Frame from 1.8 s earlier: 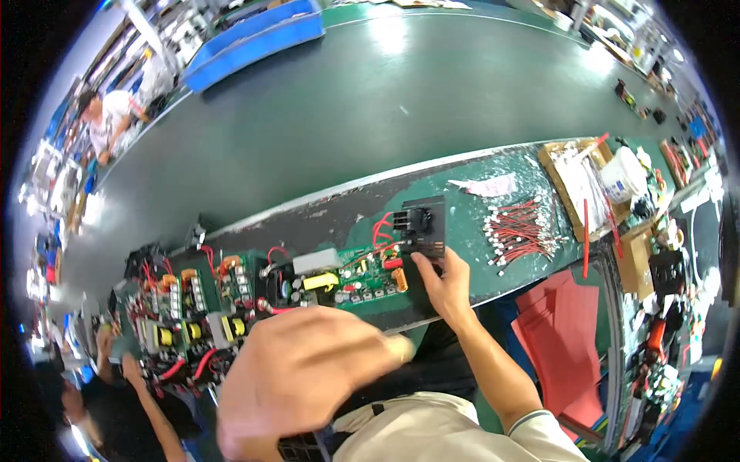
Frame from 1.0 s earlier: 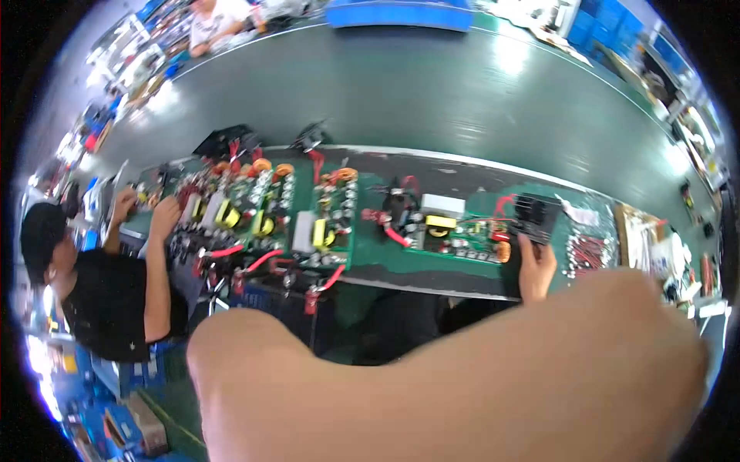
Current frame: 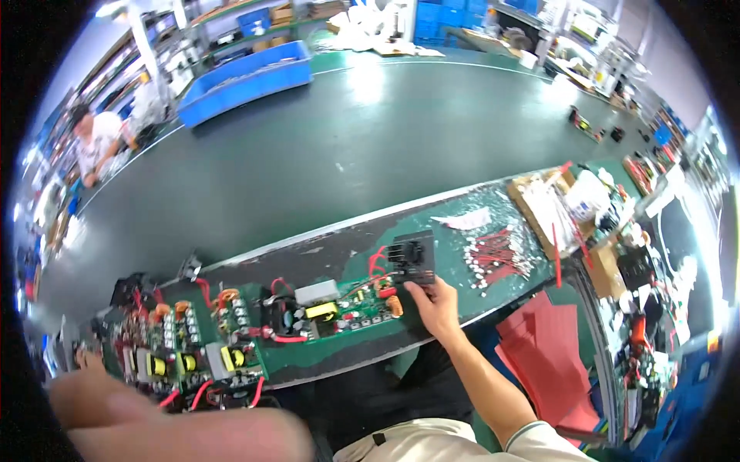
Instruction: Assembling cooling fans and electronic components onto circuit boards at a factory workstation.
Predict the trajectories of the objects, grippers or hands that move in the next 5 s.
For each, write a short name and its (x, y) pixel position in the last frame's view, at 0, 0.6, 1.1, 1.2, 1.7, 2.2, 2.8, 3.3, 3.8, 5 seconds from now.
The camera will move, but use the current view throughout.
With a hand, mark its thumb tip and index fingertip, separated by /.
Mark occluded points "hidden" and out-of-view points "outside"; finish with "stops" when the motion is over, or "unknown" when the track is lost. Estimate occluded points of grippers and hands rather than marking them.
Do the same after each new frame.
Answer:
red-handled brush: (556, 254) (556, 254) (556, 254) (556, 254) (556, 254) (556, 254) (589, 241) (590, 247) stops
left hand: (456, 410)/(433, 399) (319, 450)/(281, 446) (368, 442)/(310, 444) (374, 458)/(310, 459) outside/(339, 451) (344, 375)/(346, 365) (316, 339)/(313, 332) (321, 340)/(318, 333) (327, 342)/(324, 336) unknown
right hand: (408, 285)/(409, 277) (419, 277)/(419, 271) (415, 281)/(416, 276) (419, 280)/(420, 274) (418, 294)/(418, 283) (565, 256)/(556, 241) (563, 233)/(565, 228) (564, 236)/(564, 232) stops

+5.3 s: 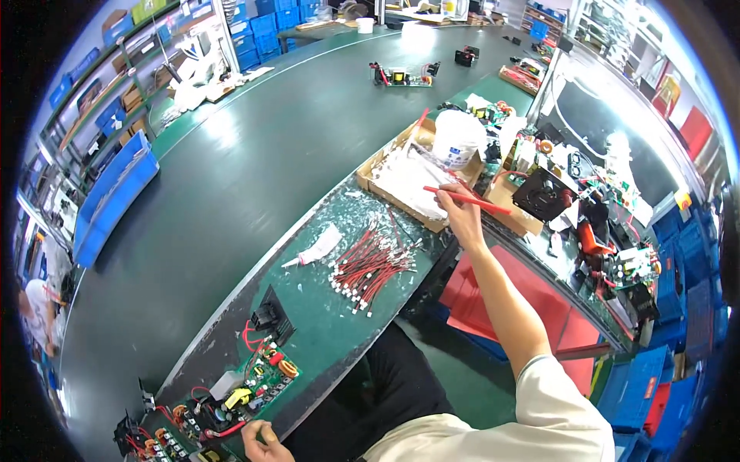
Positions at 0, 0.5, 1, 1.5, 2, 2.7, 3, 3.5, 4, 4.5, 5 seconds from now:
red-handled brush: (467, 199) (476, 199) (479, 198) (479, 198) (474, 200) (469, 202) (477, 201) (479, 201) (469, 206) (469, 207) (483, 203)
left hand: (257, 427)/(257, 424) (270, 420)/(270, 419) outside/(389, 461) (301, 433)/(299, 421) (310, 437)/(301, 423) outside (317, 444)/(309, 440) outside (284, 423)/(278, 416) (288, 414)/(278, 404) (293, 413)/(274, 396)
right hand: (439, 192)/(439, 189) (447, 191)/(446, 188) (452, 191)/(451, 187) (455, 191)/(452, 186) (447, 193)/(444, 191) (446, 195)/(444, 191) (452, 194)/(449, 191) (452, 192)/(449, 189) (444, 199)/(444, 195) (445, 199)/(444, 196) (455, 195)/(452, 191)

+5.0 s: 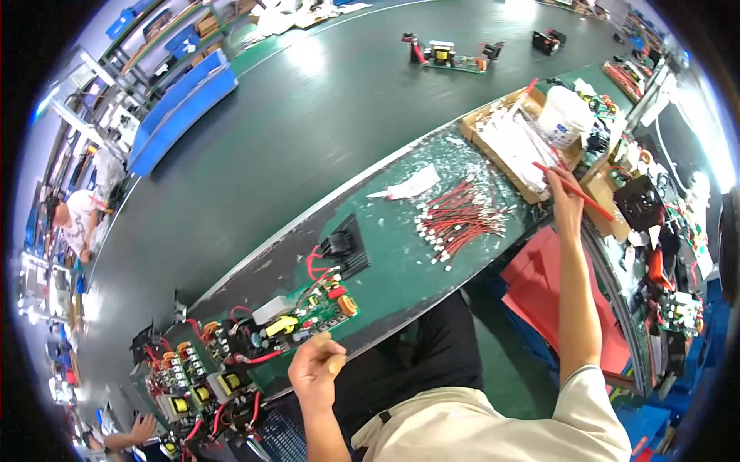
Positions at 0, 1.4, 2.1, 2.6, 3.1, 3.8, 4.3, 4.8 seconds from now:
red-handled brush: (576, 191) (557, 180) (572, 168) (430, 307) (412, 356) (405, 360) (389, 365) (374, 367)
left hand: (335, 358)/(320, 336) (334, 341)/(328, 332) (335, 345)/(330, 337) (315, 349)/(290, 338) (321, 342)/(290, 327) stops
right hand: (550, 173)/(548, 168) (538, 169)/(535, 158) (544, 161)/(544, 159) (396, 313)/(385, 302) (371, 348)/(355, 347) (363, 347)/(345, 349) (349, 351)/(332, 353) (338, 354)/(320, 356)

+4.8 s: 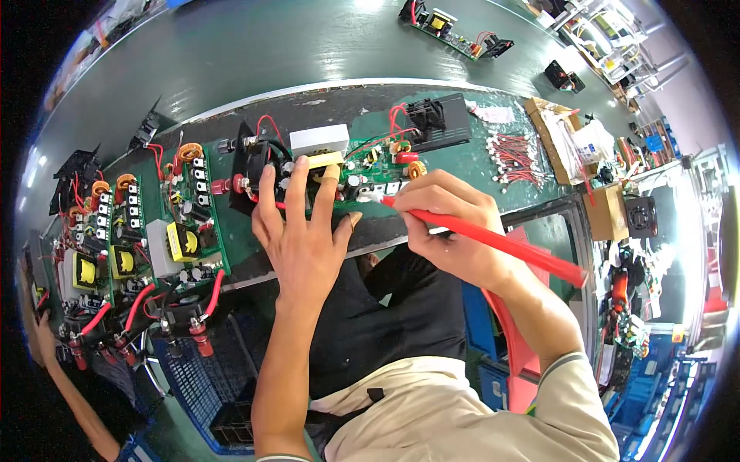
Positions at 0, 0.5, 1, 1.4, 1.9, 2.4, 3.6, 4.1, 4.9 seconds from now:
green circuit board with fan and black end panels: (345, 165) (345, 165) (345, 165) (345, 165) (345, 165) (345, 165) (295, 93) (154, 89) (115, 108)
red-handled brush: (480, 234) (510, 231) (522, 204) (531, 172) (473, 242) (473, 231) (550, 205) (562, 187) (562, 187)
green circuit board with fan and black end panels: (451, 30) (451, 30) (451, 30) (451, 30) (451, 30) (451, 30) (451, 30) (451, 30) (284, 57)
right hand: (413, 216)/(402, 205) (440, 211)/(435, 198) (451, 205)/(449, 194) (455, 178)/(451, 167) (408, 214)/(398, 206) (412, 210)/(406, 207) (547, 184)/(558, 169) (551, 201)/(557, 179) (448, 199)/(449, 178)

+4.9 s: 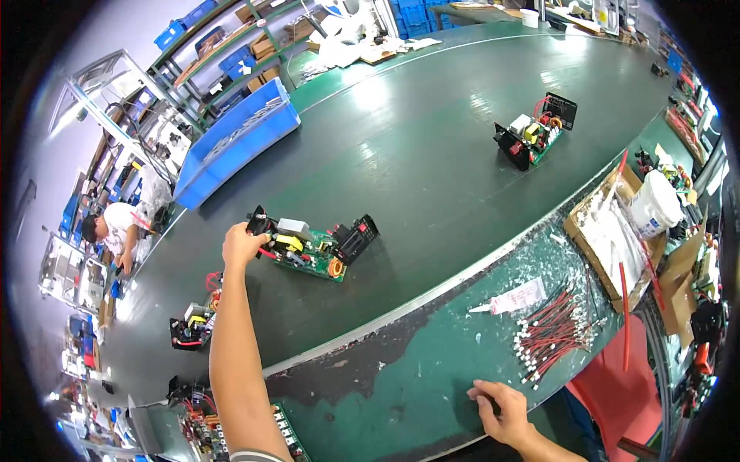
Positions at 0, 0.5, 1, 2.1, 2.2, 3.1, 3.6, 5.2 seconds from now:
green circuit board with fan and black end panels: (304, 251) (259, 366) (375, 435) (354, 438) (354, 438) (354, 438) (354, 438) (375, 434)
left hand: (264, 238)/(250, 231) (194, 320)/(188, 323) (302, 437)/(286, 433) (297, 395)/(289, 385) (297, 390)/(300, 389) (309, 413)/(309, 404) (293, 418)/(280, 409) (353, 452)/(329, 447)
right hand: (479, 398)/(475, 383) (469, 394)/(472, 361) (490, 385)/(486, 356) outside outside (353, 408)/(344, 393) (317, 411)/(316, 406) (333, 408)/(333, 402)

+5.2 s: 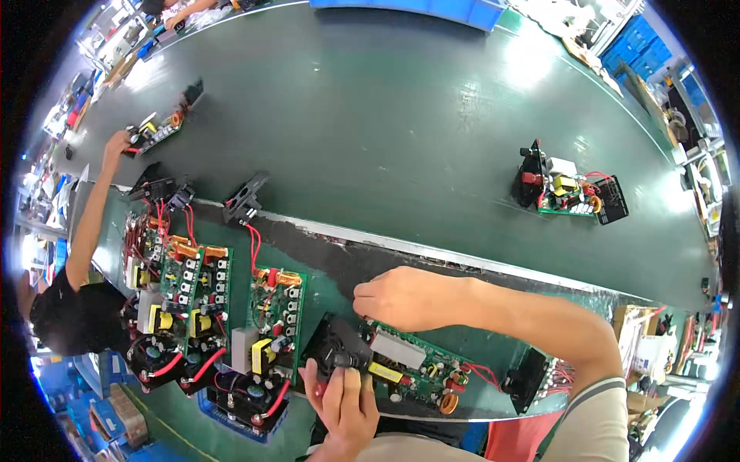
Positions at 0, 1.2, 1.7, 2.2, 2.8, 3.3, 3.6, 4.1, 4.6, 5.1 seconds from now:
green circuit board with fan and black end panels: (402, 370) (405, 373) (421, 376) (410, 376) (420, 373) (424, 385) stops
white glue tube with nozzle: (577, 329) (577, 329) (577, 329) (618, 327) (499, 243) (505, 248) (521, 337) (536, 372) (545, 367) (551, 365)
left hand: (363, 379)/(349, 365) (347, 373)/(327, 361) (339, 350)/(313, 320) (341, 351)/(312, 320) (348, 359)/(324, 333) (331, 386)/(274, 351) (479, 362)/(468, 301) (501, 376)/(498, 330) (515, 374)/(515, 332) (524, 370)/(527, 332)
right hand: (375, 317)/(376, 311) (361, 323)/(357, 313) (617, 320)/(624, 309) (616, 320)/(611, 315) (505, 226)/(470, 227) (515, 232)/(476, 223) (535, 327)/(498, 303) (561, 351)/(528, 345) (554, 353)/(528, 351) (557, 350)/(535, 345)

